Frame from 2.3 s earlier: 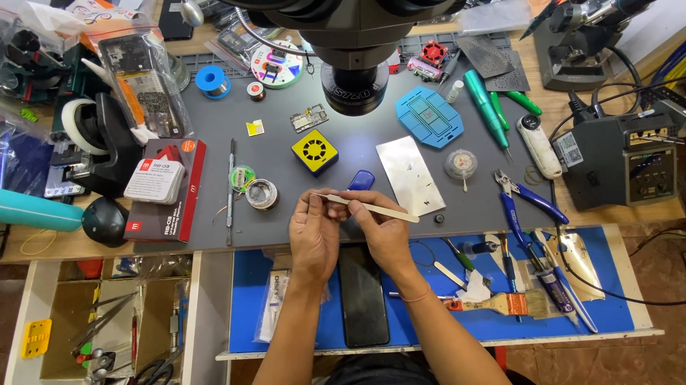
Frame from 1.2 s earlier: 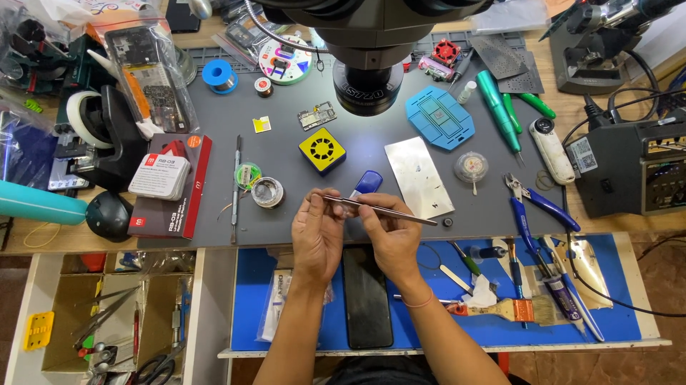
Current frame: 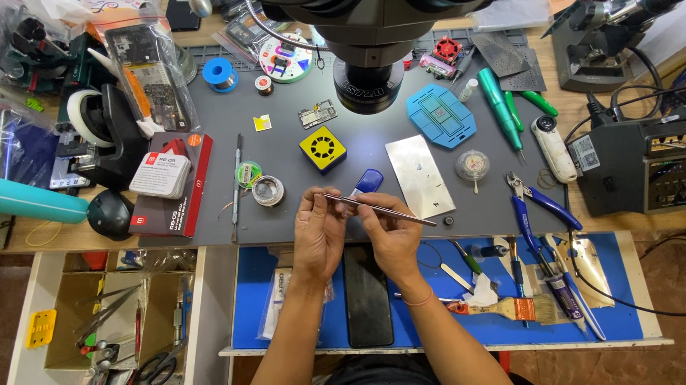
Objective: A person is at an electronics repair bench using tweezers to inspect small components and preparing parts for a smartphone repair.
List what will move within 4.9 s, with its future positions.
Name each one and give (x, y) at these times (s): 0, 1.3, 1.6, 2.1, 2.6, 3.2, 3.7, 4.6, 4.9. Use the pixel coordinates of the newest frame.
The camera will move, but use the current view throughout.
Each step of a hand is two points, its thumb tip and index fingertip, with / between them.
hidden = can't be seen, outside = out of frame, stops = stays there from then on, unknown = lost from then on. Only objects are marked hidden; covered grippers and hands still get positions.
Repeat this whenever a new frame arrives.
metal tweezers: (378, 210) (412, 180) (419, 170) (409, 165) (403, 170) (404, 185) (389, 223) (395, 205) (403, 222)
tiny electronic component: (322, 194) (354, 140) (358, 136) (357, 134) (351, 140) (353, 157) (356, 189) (364, 180) (375, 196)
left hand: (317, 196)/(321, 191) (351, 135)/(358, 137) (352, 133)/(358, 129) (354, 130)/(354, 126) (353, 137)/(354, 133) (351, 155)/(355, 157) (351, 188)/(358, 193) (362, 181)/(368, 187) (371, 198)/(376, 197)
right hand: (360, 204)/(362, 196) (394, 166)/(394, 153) (397, 151)/(397, 142) (382, 140)/(392, 147) (377, 147)/(387, 152) (379, 167)/(388, 171) (361, 202)/(362, 189) (371, 186)/(369, 181) (380, 200)/(377, 196)

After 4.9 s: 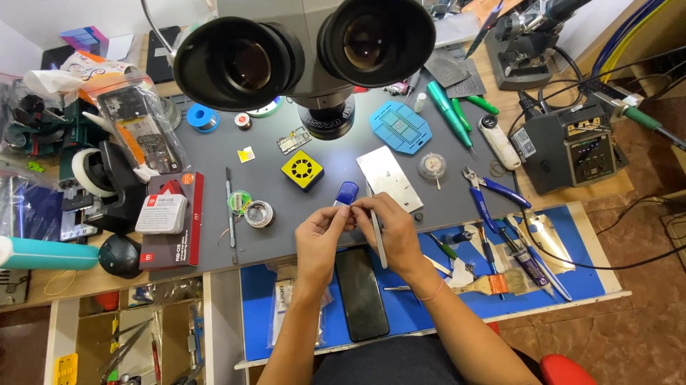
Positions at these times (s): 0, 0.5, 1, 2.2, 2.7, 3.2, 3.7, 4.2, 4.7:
metal tweezers: (375, 225) (373, 226) (397, 201) (396, 203) (398, 204) (396, 203) stops
tiny electronic component: (349, 206) (343, 204) (331, 192) (333, 202) stops
left hand: (346, 208)/(350, 206) (337, 206)/(342, 202) (323, 193)/(329, 191) (325, 202)/(331, 202) stops
right hand: (353, 209)/(351, 206) (348, 208)/(344, 201) (363, 196)/(358, 184) (356, 199)/(353, 194) (358, 199)/(356, 195) (355, 200)/(352, 194) (354, 200)/(351, 194) stops

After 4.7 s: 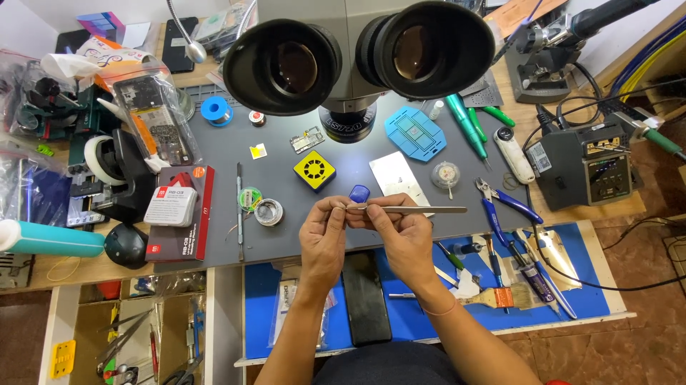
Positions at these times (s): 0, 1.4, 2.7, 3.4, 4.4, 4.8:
metal tweezers: (407, 210) (377, 230) (372, 230) (369, 229) (378, 227) (376, 226)
right hand: (366, 206)/(364, 199) (347, 211)/(343, 214) (347, 212)/(343, 209) (351, 214)/(344, 210) (349, 214)/(346, 210) (345, 215)/(342, 210)

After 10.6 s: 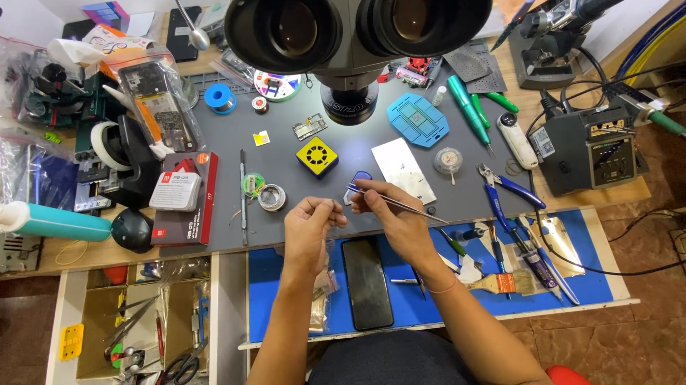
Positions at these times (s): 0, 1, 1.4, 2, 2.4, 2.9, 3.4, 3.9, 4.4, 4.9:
metal tweezers: (398, 203) (393, 205) (393, 206) (393, 206) (380, 211) (379, 214) (373, 215) (372, 216) (363, 224) (363, 224)
left hand: (330, 202)/(335, 204) (334, 202)/(337, 202) (333, 202)/(336, 203) (334, 203)/(337, 203) (344, 208)/(348, 206) (340, 201)/(345, 204) (331, 201)/(339, 203) stops
right hand: (366, 191)/(355, 180) (355, 195)/(351, 188) (352, 196)/(348, 188) (360, 190)/(348, 188) (347, 204)/(344, 198) (347, 203)/(342, 197) (346, 204)/(341, 197) (346, 204)/(340, 198) (349, 210)/(339, 205) (346, 209)/(333, 204)

